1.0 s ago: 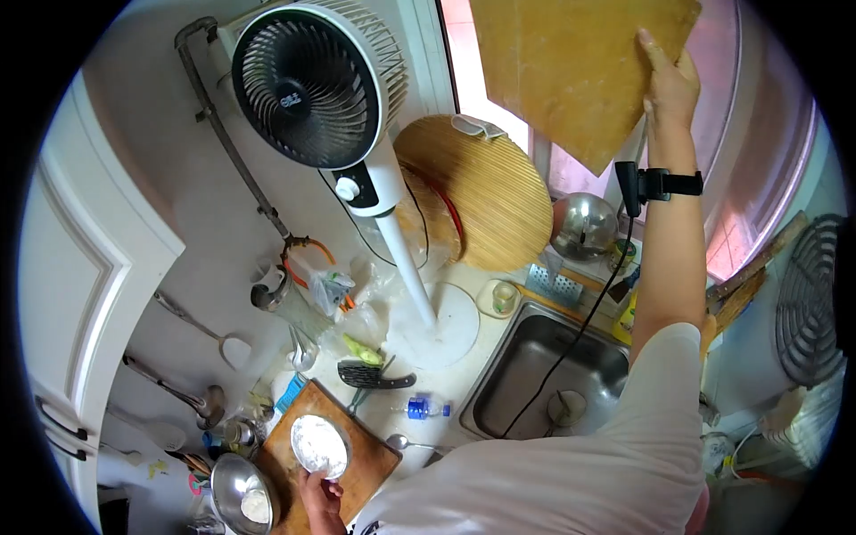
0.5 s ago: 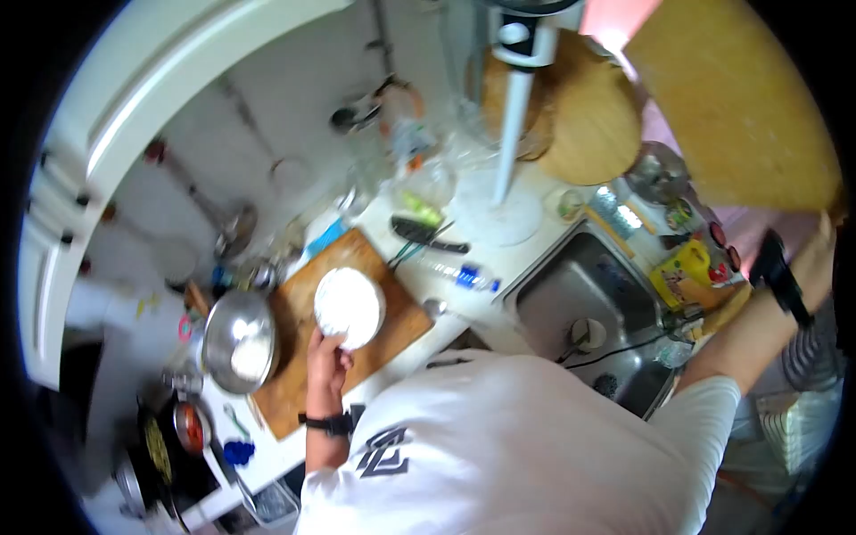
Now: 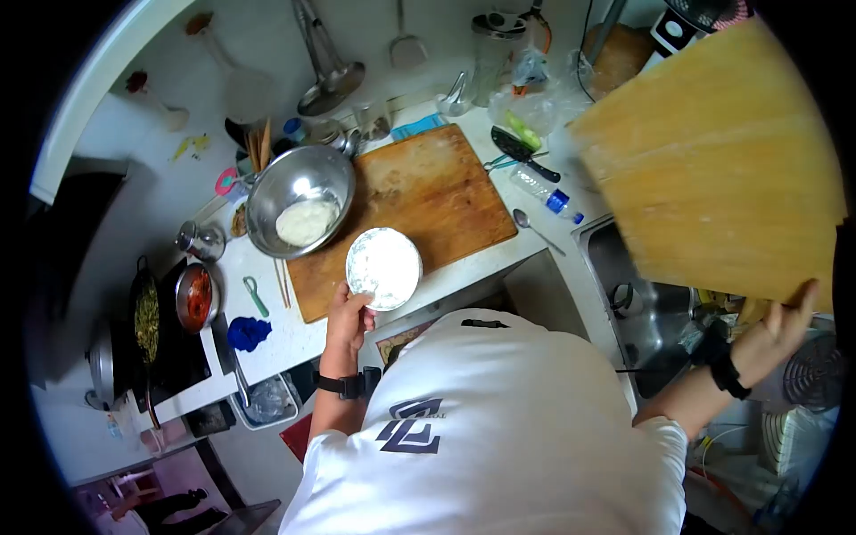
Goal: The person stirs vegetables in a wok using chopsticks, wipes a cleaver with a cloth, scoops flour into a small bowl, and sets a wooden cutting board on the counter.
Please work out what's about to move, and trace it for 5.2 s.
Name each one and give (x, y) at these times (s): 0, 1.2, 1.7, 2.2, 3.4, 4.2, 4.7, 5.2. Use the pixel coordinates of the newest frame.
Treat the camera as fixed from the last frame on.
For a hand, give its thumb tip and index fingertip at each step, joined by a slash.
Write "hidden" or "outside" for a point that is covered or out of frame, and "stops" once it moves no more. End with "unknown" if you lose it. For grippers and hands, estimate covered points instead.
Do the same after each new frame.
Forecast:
light wooden cutting board: (716, 174) (425, 246) (421, 251) (422, 236) (410, 252) (418, 248) stops
small white bowl of flour: (383, 269) (307, 340) (333, 316) (364, 276) (439, 191) (442, 169) stops
left hand: (368, 293)/(364, 281) (299, 364)/(292, 352) (325, 339)/(317, 328) (354, 298)/(345, 292) (361, 304)/(356, 312) (292, 241)/(309, 250) (288, 281)/(284, 283) (284, 292)/(284, 294)
right hand: (793, 291)/(815, 279) (501, 218)/(494, 215) (491, 230)/(486, 245) (464, 256)/(472, 263) (459, 189)/(458, 186) (486, 216)/(487, 223) (401, 240)/(405, 245) (358, 248)/(364, 253)

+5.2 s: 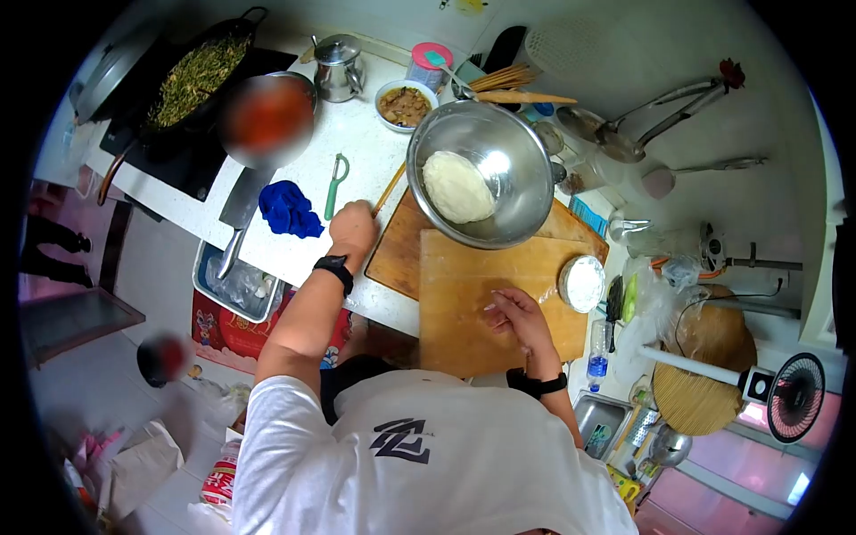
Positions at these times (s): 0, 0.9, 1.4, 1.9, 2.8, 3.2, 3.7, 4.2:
large steel bowl with dough: (479, 174) (479, 174) (479, 174) (479, 174) (465, 182) (376, 197) (364, 175) (365, 176)
pair of wooden chopsticks: (388, 191) (381, 200) (342, 202) (346, 156) (318, 186) (250, 219) (286, 231) (428, 289)
green vegetable peeler: (334, 186) (334, 186) (334, 186) (309, 170) (305, 180) hidden hidden hidden
left hand: (370, 219)/(366, 219) (361, 244)/(357, 241) (328, 245)/(322, 247) (336, 195)/(330, 192) (305, 222)/(306, 228) (254, 259)/(261, 261) (285, 273)/(290, 275) (392, 316)/(393, 319)
right hand: (500, 295)/(492, 296) (491, 309)/(487, 314) (494, 324)/(489, 327) (494, 317)/(488, 321) (487, 241)/(485, 239) (413, 245)/(410, 239) (398, 219)/(393, 220) (503, 374)/(497, 383)

